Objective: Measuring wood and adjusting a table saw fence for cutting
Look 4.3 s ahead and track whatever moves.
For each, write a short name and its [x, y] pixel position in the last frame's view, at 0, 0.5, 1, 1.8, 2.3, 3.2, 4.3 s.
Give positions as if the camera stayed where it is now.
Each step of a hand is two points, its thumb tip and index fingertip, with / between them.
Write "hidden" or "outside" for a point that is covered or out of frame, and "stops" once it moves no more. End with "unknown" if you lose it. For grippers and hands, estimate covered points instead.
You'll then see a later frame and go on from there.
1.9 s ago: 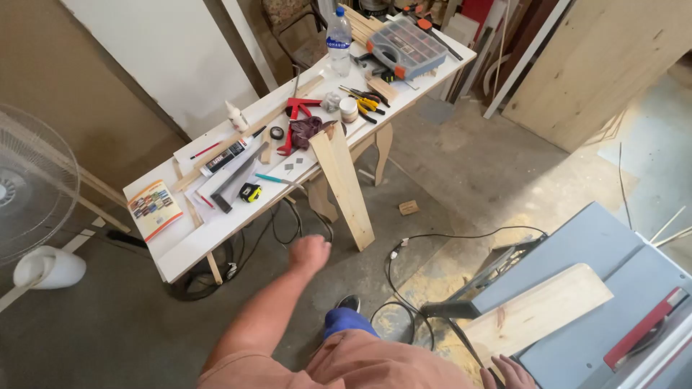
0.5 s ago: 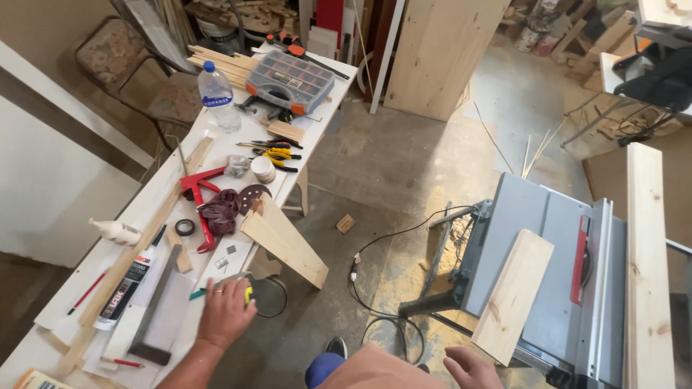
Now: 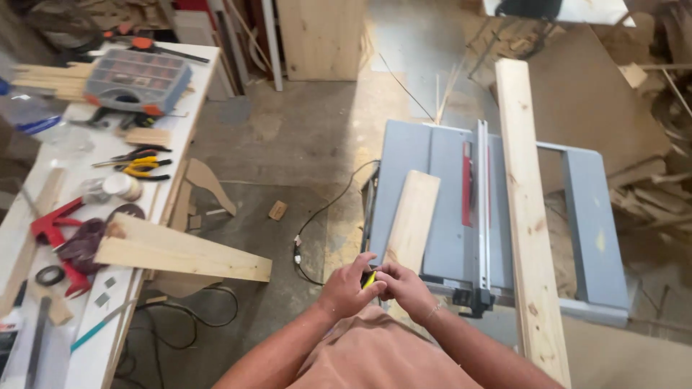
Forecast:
yellow and black tape measure: [370, 281] [369, 257] [354, 220] [347, 232] [364, 238] stops
left hand: [384, 284]/[375, 256] [371, 262]/[374, 260] [357, 223]/[354, 228] [365, 237]/[366, 238] [387, 230]/[381, 233] stops
right hand: [378, 273]/[376, 276] [411, 265]/[415, 269] [422, 240]/[424, 249] [418, 240]/[421, 249] stops

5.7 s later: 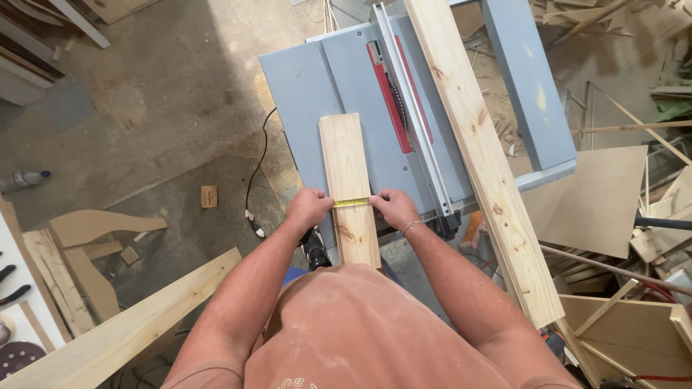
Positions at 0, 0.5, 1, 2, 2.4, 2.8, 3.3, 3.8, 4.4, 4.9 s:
yellow and black tape measure: [308, 233] [308, 233] [307, 232] [334, 237] [331, 233] [351, 251] [324, 244] [316, 234] [307, 227] [306, 226]
long pine board: [479, 130] [479, 130] [479, 130] [484, 128] [517, 116] [525, 113] [537, 116] [552, 125] stops
left hand: [330, 206]/[329, 210] [328, 204]/[326, 210] [334, 204]/[329, 211] [335, 211]/[339, 222] [332, 211]/[333, 220] [347, 212]/[349, 223] [335, 206]/[330, 219] [339, 200]/[333, 206] [332, 197]/[326, 206] [332, 196]/[325, 206]
right hand: [369, 199]/[372, 204] [369, 197]/[373, 203] [431, 200]/[435, 200] [520, 218]/[513, 241] [565, 222]/[556, 245] [578, 211]/[567, 233] [604, 207]/[611, 206] [459, 217]/[452, 227] [454, 231]/[446, 230] [456, 228]/[453, 246]

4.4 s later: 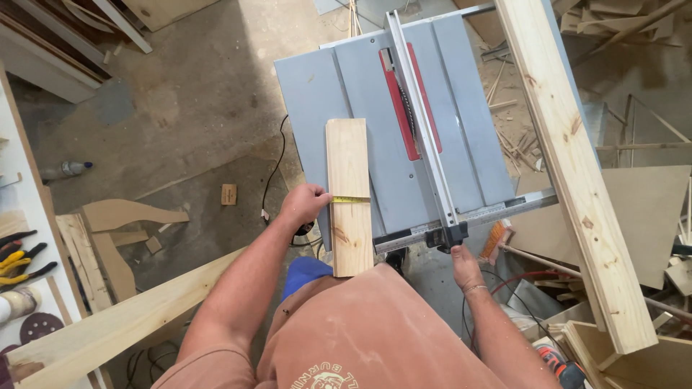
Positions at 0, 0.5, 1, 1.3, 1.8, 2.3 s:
yellow and black tape measure: [304, 227] [303, 225] [304, 228] [304, 227] [303, 229] [303, 249]
left hand: [331, 198]/[324, 207] [330, 198]/[324, 207] [331, 198]/[325, 208] [331, 198]/[324, 208] [331, 196]/[326, 206] [308, 204]/[314, 216]
right hand: [460, 244]/[454, 242] [459, 239]/[457, 259] [436, 222]/[456, 222] [437, 217]/[456, 220] [444, 215]/[461, 215] [426, 218]/[443, 211]

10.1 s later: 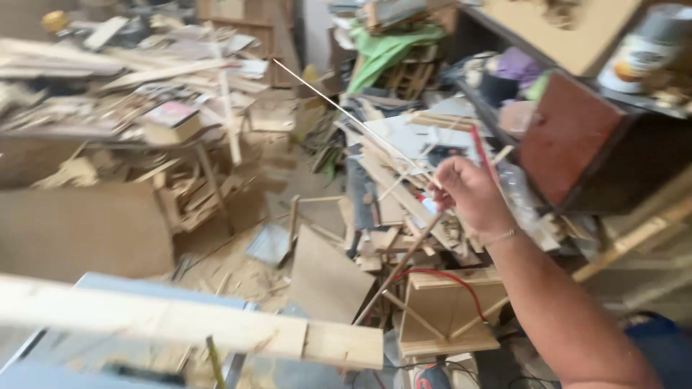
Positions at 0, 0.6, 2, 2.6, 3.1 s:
wooden push stick: [357, 122] outside outside outside outside
left hand: [250, 364]/[258, 375] outside outside outside outside
right hand: [445, 171]/[438, 182] outside outside outside outside

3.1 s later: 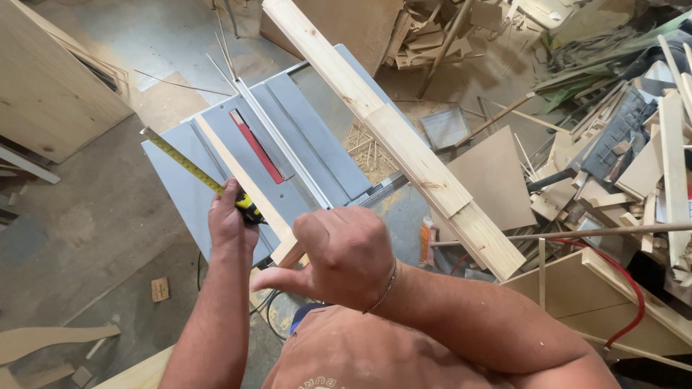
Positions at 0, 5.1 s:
wooden push stick: [244, 182] outside
right hand: [253, 294]/[316, 250] outside

